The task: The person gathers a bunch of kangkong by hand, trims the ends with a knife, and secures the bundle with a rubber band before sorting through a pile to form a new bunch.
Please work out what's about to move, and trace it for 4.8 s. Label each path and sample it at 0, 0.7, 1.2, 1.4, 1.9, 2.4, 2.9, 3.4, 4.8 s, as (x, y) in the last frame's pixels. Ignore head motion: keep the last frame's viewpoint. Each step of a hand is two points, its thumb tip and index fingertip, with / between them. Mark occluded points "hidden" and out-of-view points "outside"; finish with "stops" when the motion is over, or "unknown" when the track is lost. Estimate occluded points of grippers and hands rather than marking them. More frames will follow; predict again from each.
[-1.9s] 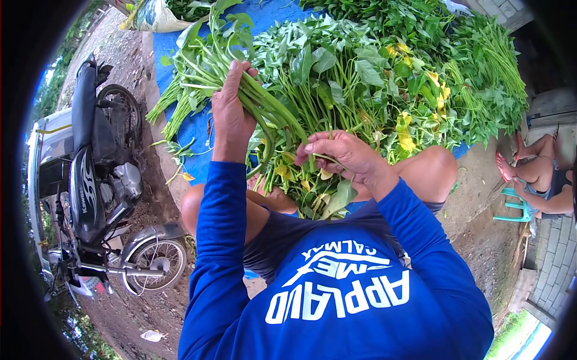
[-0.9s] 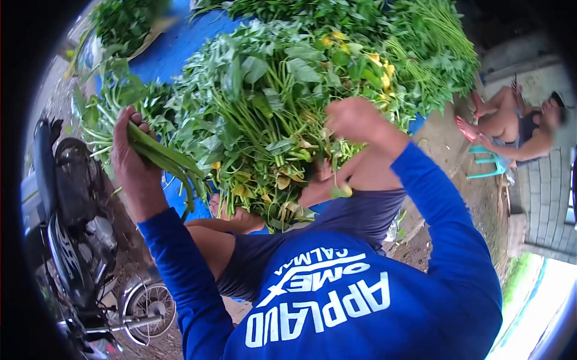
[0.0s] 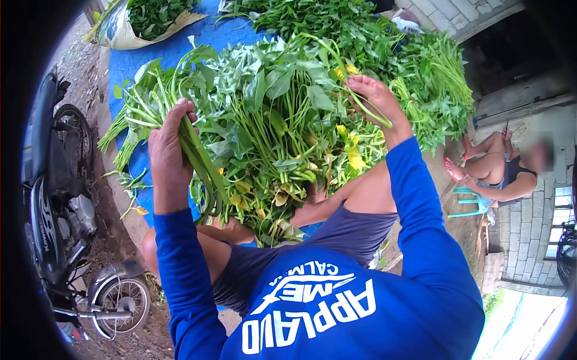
bunch of kangkong: (179, 119) (221, 125) (249, 140) (245, 136) (228, 135) (249, 135) (224, 137) (199, 138) (182, 129)
thin kangkong stalk: (347, 83) (315, 96) hidden hidden hidden hidden hidden hidden hidden
left hand: (181, 102)/(190, 107) (246, 123)/(247, 128) (269, 141)/(269, 141) (266, 137)/(263, 136) (242, 124)/(245, 130) (271, 142)/(268, 140) (249, 134)/(246, 138) (215, 137)/(214, 143) (204, 119)/(204, 129)
right hand: (349, 82)/(346, 81) (317, 130)/(317, 126) (277, 161)/(274, 165) (287, 177)/(286, 182) (364, 159)/(358, 153) (280, 156)/(280, 154) (296, 138)/(297, 131) (249, 169)/(245, 164) (324, 133)/(325, 122)

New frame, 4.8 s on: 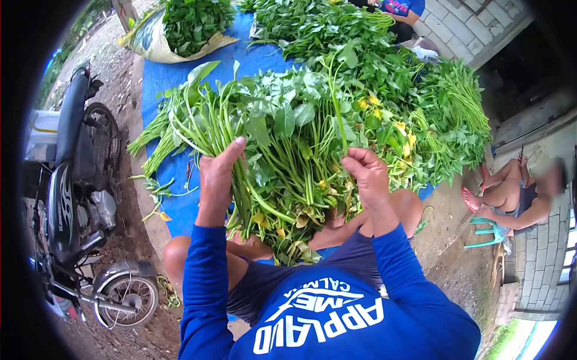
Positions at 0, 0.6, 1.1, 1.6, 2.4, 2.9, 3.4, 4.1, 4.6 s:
bunch of kangkong: (221, 146) (270, 156) (323, 170) (323, 147) (269, 152) (220, 158) (191, 177) (206, 172) (210, 175)
left hand: (241, 140)/(240, 148) (290, 169)/(288, 165) (315, 220)/(316, 204) (313, 183)/(285, 145) (270, 156)/(268, 167) (230, 153)/(228, 167) (206, 174)/(205, 184) (217, 169)/(219, 180) unknown
right hand: (345, 161)/(346, 151) (294, 198)/(290, 184) (320, 178)/(307, 170) (304, 145)/(302, 142) (288, 222)/(289, 200) (297, 188)/(286, 192) (282, 171)/(284, 170) (304, 148)/(309, 128) (302, 146)/(300, 147)

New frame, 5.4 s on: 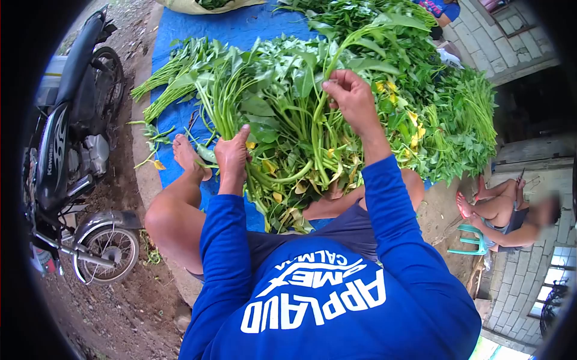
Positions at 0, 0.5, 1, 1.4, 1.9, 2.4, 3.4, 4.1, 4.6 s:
bunch of kangkong: (227, 126) (235, 124) (254, 128) (222, 136) (224, 126) (226, 123) (228, 119) (232, 123) (234, 121)
leafy kangkong stalk: (325, 90) (311, 84) hidden hidden hidden hidden hidden hidden hidden
leafy kangkong stalk: hidden hidden hidden hidden hidden (312, 115) (322, 108) (311, 126) (319, 98)
left hand: (247, 125)/(241, 135) (253, 123)/(248, 136) (274, 144)/(273, 148) (238, 135)/(240, 143) (242, 128)/(239, 137) (247, 127)/(243, 138) (250, 129)/(245, 137) (253, 129)/(248, 139) (256, 129)/(252, 137)
right hand: (325, 84)/(327, 81) (310, 81)/(310, 75) (265, 129)/(270, 119) (256, 171)/(255, 157) (301, 121)/(305, 121) (319, 117)/(315, 114) (317, 116)/(320, 106) (313, 135)/(330, 116) (321, 118)/(325, 98)

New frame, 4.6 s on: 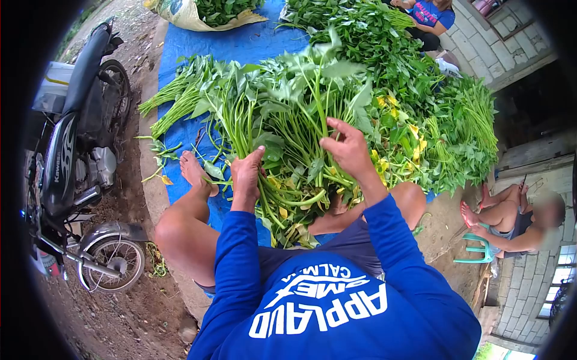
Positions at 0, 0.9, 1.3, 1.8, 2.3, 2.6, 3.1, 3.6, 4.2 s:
bunch of kangkong: (242, 139) (262, 152) (264, 154) (268, 160) (242, 154) (208, 151) (221, 151) (234, 148) (244, 139)
kangkong stalk with a yellowed leaf: hidden hidden hidden hidden hidden hidden (321, 109) (374, 85) (337, 105)
left hand: (262, 147)/(259, 155) (269, 152)/(283, 163) (277, 157)/(281, 159) (279, 165)/(279, 169) (251, 154)/(252, 164) (225, 147)/(218, 155) (238, 148)/(239, 156) (252, 148)/(249, 157) (268, 139)/(265, 143)
right hand: (324, 136)/(328, 117) (275, 167)/(287, 139) (272, 154)/(277, 157) (284, 203)/(287, 179) (266, 200)/(260, 175) (308, 150)/(308, 153) (320, 116)/(320, 115) (374, 71)/(374, 68) (338, 116)/(336, 105)

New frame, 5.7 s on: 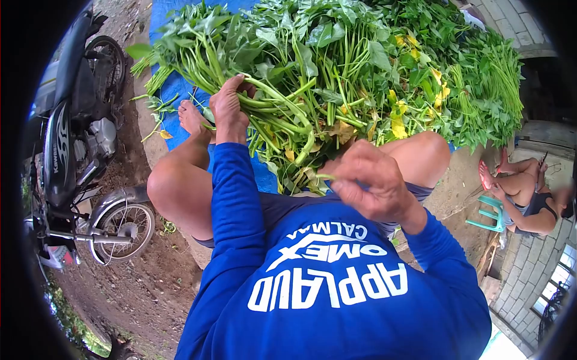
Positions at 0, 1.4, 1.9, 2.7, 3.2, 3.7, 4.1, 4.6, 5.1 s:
bunch of kangkong: (221, 85) (224, 86) (201, 89) (235, 85) (219, 80) (249, 70) (265, 75) (253, 83) (275, 103)
kangkong stalk with a yellowed leaf: (279, 97) (285, 88) (262, 87) (281, 99) (261, 85) (294, 104) (333, 102) (394, 19) hidden
left hand: (239, 74)/(242, 76) (240, 79)/(244, 77) (214, 79)/(219, 77) (259, 80)/(260, 82) (230, 65)/(230, 69) (264, 67)/(266, 71) (289, 69)/(290, 78) (279, 76)/(280, 87) (285, 103)/(291, 113)
right hand: (337, 177)/(341, 172) (321, 130)/(300, 106) (337, 156)/(338, 160) (298, 120)/(294, 115) (323, 123)/(317, 117) (403, 110)/(402, 99) (343, 117)/(338, 112) (414, 62)/(417, 53) (302, 126)/(302, 123)

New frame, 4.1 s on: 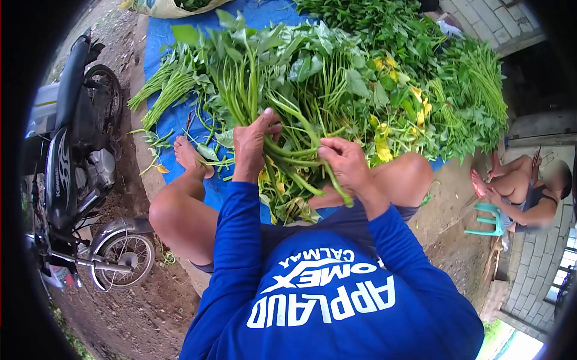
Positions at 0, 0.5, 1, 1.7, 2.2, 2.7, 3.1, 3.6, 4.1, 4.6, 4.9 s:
bunch of kangkong: (248, 115) (239, 122) (262, 139) (230, 136) (181, 141) (175, 142) (173, 140) (184, 134) (220, 127) (253, 135) (255, 132)
kangkong stalk with a yellowed leaf: (311, 135) (358, 49) hidden hidden hidden hidden hidden hidden hidden hidden hidden
leafy kangkong stalk: hidden hidden hidden hidden hidden (274, 138) (284, 89) (315, 17) (317, 60) (267, 112) hidden
left hand: (268, 108)/(271, 116) (260, 115)/(263, 125) (270, 138)/(277, 147) (243, 130)/(246, 137) (196, 133)/(194, 147) (195, 133)/(193, 143) (191, 133)/(184, 141) (202, 128)/(203, 140) (243, 122)/(245, 135) (272, 135)/(274, 141) (277, 137)/(280, 139)
right hand: (322, 148)/(317, 144) (380, 88)/(383, 79) (288, 159)/(288, 156) (268, 191)/(263, 158) (284, 146)/(284, 145) (271, 144)/(280, 142) (294, 102)/(297, 107) (355, 88)/(354, 72) (328, 111)/(333, 86) (284, 143)/(282, 139) (270, 97)/(278, 86)

